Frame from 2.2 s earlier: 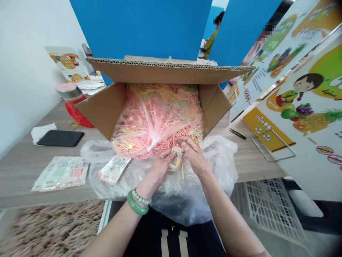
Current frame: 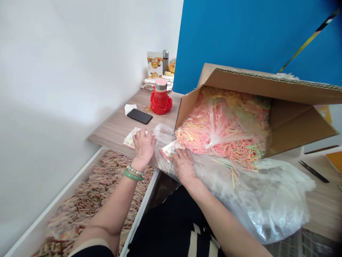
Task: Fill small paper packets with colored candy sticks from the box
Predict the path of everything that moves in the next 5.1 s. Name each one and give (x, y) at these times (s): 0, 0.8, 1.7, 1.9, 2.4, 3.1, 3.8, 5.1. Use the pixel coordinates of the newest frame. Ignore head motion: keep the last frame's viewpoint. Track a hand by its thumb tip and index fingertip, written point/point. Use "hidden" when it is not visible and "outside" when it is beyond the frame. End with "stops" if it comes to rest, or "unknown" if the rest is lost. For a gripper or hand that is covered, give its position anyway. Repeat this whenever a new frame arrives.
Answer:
small printed candy packet: (170, 150) (181, 152) (228, 193) (226, 191) (233, 198) (226, 199) stops
bunch of colored candy sticks: hidden hidden (234, 174) (229, 170) (228, 172) (222, 173) (220, 171) (229, 170)
left hand: (153, 137)/(153, 134) (185, 153)/(182, 150) (225, 192)/(228, 194) (221, 189)/(225, 192) (230, 196)/(230, 199) (231, 195)/(227, 199) (229, 195)/(226, 200) (229, 194)/(228, 198)
right hand: (174, 159)/(172, 157) (204, 171)/(198, 163) (242, 174)/(236, 175) (239, 177)/(230, 171) (234, 172)/(232, 180) (228, 172)/(221, 168) (228, 171)/(218, 162) (236, 171)/(226, 166)

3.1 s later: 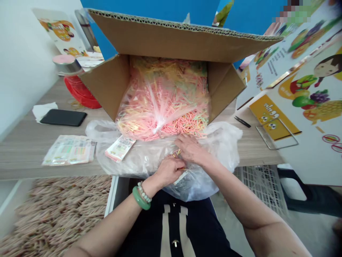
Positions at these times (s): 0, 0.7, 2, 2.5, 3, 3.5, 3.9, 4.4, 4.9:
small printed candy packet: (181, 176) (180, 178) (180, 177) (196, 162) (187, 156) (186, 156) (186, 151) (181, 152) (188, 159)
bunch of colored candy sticks: (177, 152) (176, 150) (182, 147) (206, 134) (204, 133) (202, 132) (206, 127) (193, 138) (190, 140)
left hand: (186, 169)/(184, 174) (184, 170)/(182, 176) (185, 169)/(184, 173) (190, 161)/(193, 162) (187, 150)/(186, 152) (186, 150)/(186, 152) (186, 150)/(186, 152) (181, 149)/(184, 146) (186, 153)/(187, 155)
right hand: (182, 149)/(176, 147) (182, 148)/(173, 142) (187, 146)/(179, 144) (208, 135)/(201, 133) unknown

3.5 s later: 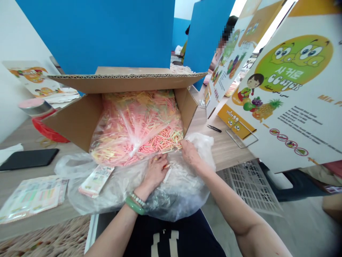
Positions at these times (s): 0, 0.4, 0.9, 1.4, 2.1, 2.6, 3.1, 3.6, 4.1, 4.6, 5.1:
small printed candy packet: (167, 173) (167, 168) (158, 171) (164, 176) (150, 165) (154, 167) (158, 169) (156, 172) (157, 163) (149, 167) (148, 172)
bunch of colored candy sticks: (181, 146) (182, 140) (169, 154) (167, 157) (165, 160) (171, 154) (161, 158) (159, 161) (158, 160) (151, 166) hidden
left hand: (168, 166)/(168, 168) (168, 166)/(168, 169) (160, 167)/(163, 163) (164, 171)/(166, 172) (151, 162)/(152, 161) (158, 167)/(151, 174) (162, 170)/(154, 174) (162, 170)/(154, 176) (160, 163)/(162, 168) (147, 160)/(151, 162) (149, 179)/(150, 176)
right hand: (185, 147)/(178, 145) (183, 142)/(179, 141) (164, 157)/(165, 158) (156, 166)/(156, 167) (163, 155)/(163, 157) (172, 145)/(172, 143) (161, 146)/(161, 144) (158, 150)/(157, 150) (155, 150)/(150, 153) (156, 165)/(154, 163) (153, 175)/(156, 175)

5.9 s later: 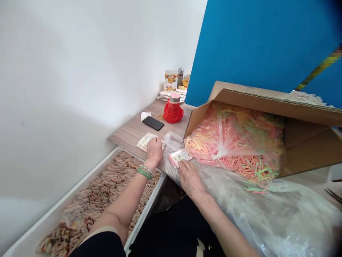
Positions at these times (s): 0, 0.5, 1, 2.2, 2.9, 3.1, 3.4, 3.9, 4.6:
small printed candy packet: (180, 157) (178, 155) (178, 157) (259, 212) (246, 210) stops
bunch of colored candy sticks: hidden hidden hidden (258, 186) (257, 186) (260, 185) (265, 184) (246, 176) (254, 175)
left hand: (159, 143)/(160, 137) (161, 151)/(161, 143) (164, 149)/(162, 143) (251, 209)/(254, 214) (246, 202)/(245, 207) stops
right hand: (181, 171)/(176, 166) (178, 165)/(178, 160) (186, 159)/(181, 156) (268, 193)/(259, 192) (268, 192)/(256, 185) unknown

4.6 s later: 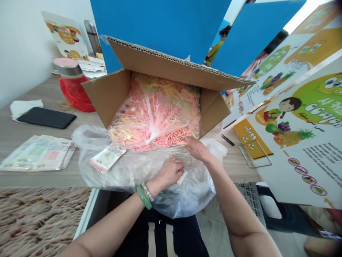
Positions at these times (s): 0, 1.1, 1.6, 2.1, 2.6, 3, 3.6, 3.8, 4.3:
small printed candy packet: (181, 178) (179, 163) (179, 162) (185, 174) (177, 179) (175, 177) (172, 175) (161, 169) (175, 162)
bunch of colored candy sticks: (185, 145) (183, 151) (188, 149) (182, 150) (176, 152) (184, 149) (188, 146) (176, 151) hidden
left hand: (182, 169)/(181, 175) (177, 161)/(181, 161) (177, 161)/(181, 159) (178, 172)/(180, 170) (173, 176)/(179, 173) (171, 175)/(178, 174) (166, 175)/(172, 177) (159, 169)/(162, 172) (174, 162)/(179, 163)

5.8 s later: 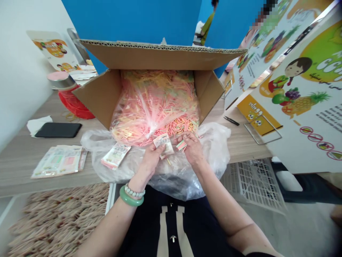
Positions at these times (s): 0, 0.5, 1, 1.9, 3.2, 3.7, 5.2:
small printed candy packet: (164, 146) (166, 146) (167, 148) (169, 150) (166, 139) (87, 167) (60, 164)
bunch of colored candy sticks: (182, 145) (177, 144) (186, 138) (174, 141) hidden hidden hidden
left hand: (168, 145)/(167, 143) (170, 145)/(168, 143) (173, 149)/(169, 150) (176, 152)/(165, 157) (175, 142)/(174, 137) (94, 152)/(95, 152) (94, 159)/(97, 161)
right hand: (183, 135)/(182, 136) (175, 147)/(173, 146) (186, 135)/(184, 134) (175, 129)/(173, 130) (175, 141)/(176, 142) (160, 157)/(158, 156) (120, 161)/(118, 162)

